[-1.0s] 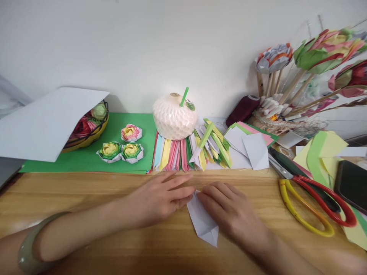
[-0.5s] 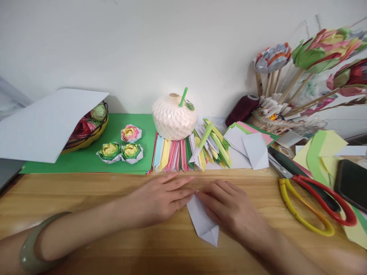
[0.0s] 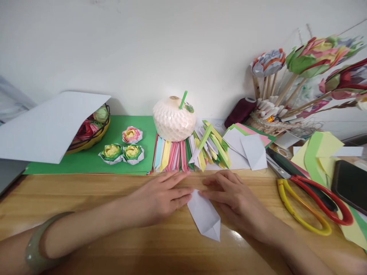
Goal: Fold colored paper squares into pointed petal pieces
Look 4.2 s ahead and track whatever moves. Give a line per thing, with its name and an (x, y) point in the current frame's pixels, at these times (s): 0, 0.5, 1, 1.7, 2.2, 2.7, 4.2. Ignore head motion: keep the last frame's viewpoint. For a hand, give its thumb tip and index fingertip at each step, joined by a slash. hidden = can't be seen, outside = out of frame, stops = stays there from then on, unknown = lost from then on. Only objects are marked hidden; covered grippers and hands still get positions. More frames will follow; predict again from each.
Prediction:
white paper folded into a pointed petal: (204, 215) (200, 199) (193, 192) (193, 188) stops
left hand: (175, 197)/(193, 197) (179, 199)/(187, 195) (184, 199)/(179, 199) (184, 194)/(183, 198) (184, 192)/(183, 198) (182, 188)/(181, 196) (183, 201)/(187, 197)
right hand: (212, 197)/(196, 196) (229, 182)/(215, 184) (209, 196)/(204, 195) (208, 193)/(209, 201) (207, 189)/(209, 197) (206, 190)/(209, 194) (216, 198)/(204, 197)

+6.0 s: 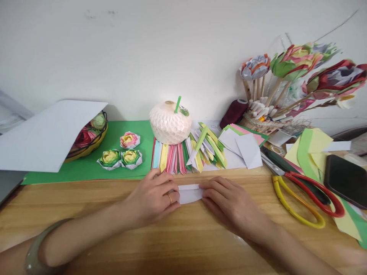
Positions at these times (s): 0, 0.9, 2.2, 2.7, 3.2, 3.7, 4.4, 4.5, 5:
left hand: (182, 197)/(180, 198) (178, 189)/(177, 195) (181, 194)/(190, 191) (182, 199)/(181, 202) (178, 191)/(178, 197) (174, 189)/(173, 192) (176, 191)/(188, 192) (179, 193)/(188, 192) (180, 191)/(187, 195)
right hand: (205, 197)/(202, 200) (203, 188)/(202, 196) (201, 199)/(190, 188) (203, 202)/(197, 199) (202, 192)/(199, 201) (201, 189)/(201, 194) (204, 191)/(202, 190) (202, 193)/(202, 194) (200, 193)/(199, 202)

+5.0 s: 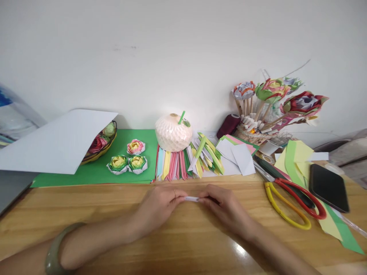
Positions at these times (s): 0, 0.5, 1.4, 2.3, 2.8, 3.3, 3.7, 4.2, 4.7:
white paper folded into a pointed petal: (192, 199) (189, 205) (190, 196) (196, 201) (207, 185) hidden hidden hidden hidden
white rectangular paper sheet: (243, 159) (243, 159) (243, 159) (243, 159) (243, 159) (246, 160) (249, 168) (192, 210) (196, 203)
left hand: (183, 195)/(189, 198) (187, 207)/(187, 210) (184, 195)/(182, 204) (185, 197)/(186, 206) (181, 190)/(182, 198) (187, 211)/(188, 216) (189, 217)/(190, 221) (188, 213)/(190, 219) (183, 200)/(188, 207)
right hand: (201, 196)/(200, 205) (195, 206)/(194, 215) (211, 198)/(204, 184) (206, 202)/(205, 211) (224, 184)/(224, 197) (246, 161)/(251, 155) (252, 161)/(255, 155) (199, 222)/(192, 221) (211, 200)/(205, 202)

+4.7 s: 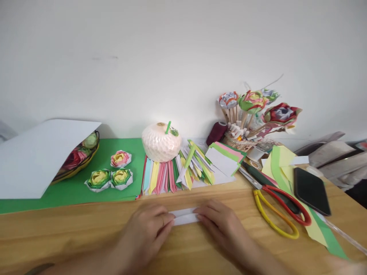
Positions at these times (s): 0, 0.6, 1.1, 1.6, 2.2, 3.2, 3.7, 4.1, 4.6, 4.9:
white rectangular paper sheet: (184, 217) (183, 214) (183, 213) (184, 212) (189, 211) (191, 209) (194, 209) (192, 210) (191, 213) (190, 218)
left hand: (169, 216)/(175, 223) (166, 213)/(167, 216) (165, 209)/(166, 217) (172, 207)/(173, 214) (177, 226)/(189, 217) (168, 241)/(171, 227) (171, 237)/(180, 223) (163, 229)/(177, 221) (160, 230)/(176, 226) (172, 228)/(179, 220)
right hand: (199, 213)/(193, 215) (198, 204)/(201, 210) (197, 203)/(203, 214) (198, 201)/(203, 213) (202, 218)/(192, 210) (212, 239)/(199, 213) (190, 256)/(182, 220) (209, 235)/(197, 211) (210, 222)/(208, 198) (209, 217)/(208, 217)

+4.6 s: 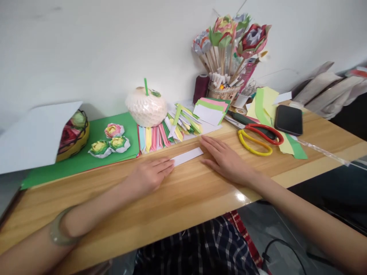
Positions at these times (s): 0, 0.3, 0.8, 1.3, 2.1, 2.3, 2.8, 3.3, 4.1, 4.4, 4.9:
white rectangular paper sheet: (186, 157) (186, 160) (196, 174) (196, 160) (192, 152) (191, 151) (190, 151) (189, 152) (195, 162) (199, 167) (206, 167)
left hand: (164, 172)/(176, 167) (171, 167)/(177, 163) (187, 164)/(189, 167) (193, 151)/(195, 154) (188, 171)/(189, 172) (188, 176)/(186, 179) (191, 177)/(187, 182) (189, 172)/(195, 165) (183, 162)/(184, 161) (186, 162)/(188, 163) (186, 172)/(192, 162)
right hand: (203, 159)/(199, 144) (202, 157)/(201, 157) (212, 177)/(203, 181) (210, 175)/(201, 178) (199, 162)/(196, 167) (198, 160)/(198, 165) (197, 159)/(200, 162) (198, 158)/(198, 160) (201, 177)/(190, 168) (196, 173)/(190, 171) (196, 151)/(194, 155)

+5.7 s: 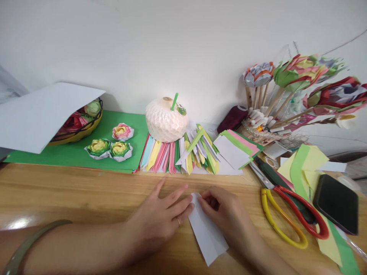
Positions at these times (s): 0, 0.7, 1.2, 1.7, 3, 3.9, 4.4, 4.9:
white rectangular paper sheet: (207, 228) (206, 229) (206, 230) (205, 231) (205, 232) (198, 201) stops
left hand: (183, 222)/(194, 207) (181, 217)/(194, 206) (179, 215)/(195, 206) (181, 216)/(195, 206) (178, 217)/(195, 208) (183, 218)/(185, 216) (183, 221)/(182, 223) (182, 223)/(183, 226)
right hand: (201, 197)/(200, 204) (204, 201)/(197, 203) (208, 208)/(195, 202) (205, 211)/(196, 206) (222, 232)/(212, 239) (201, 218)/(198, 222) (202, 211)/(205, 221) (202, 209)/(206, 221)

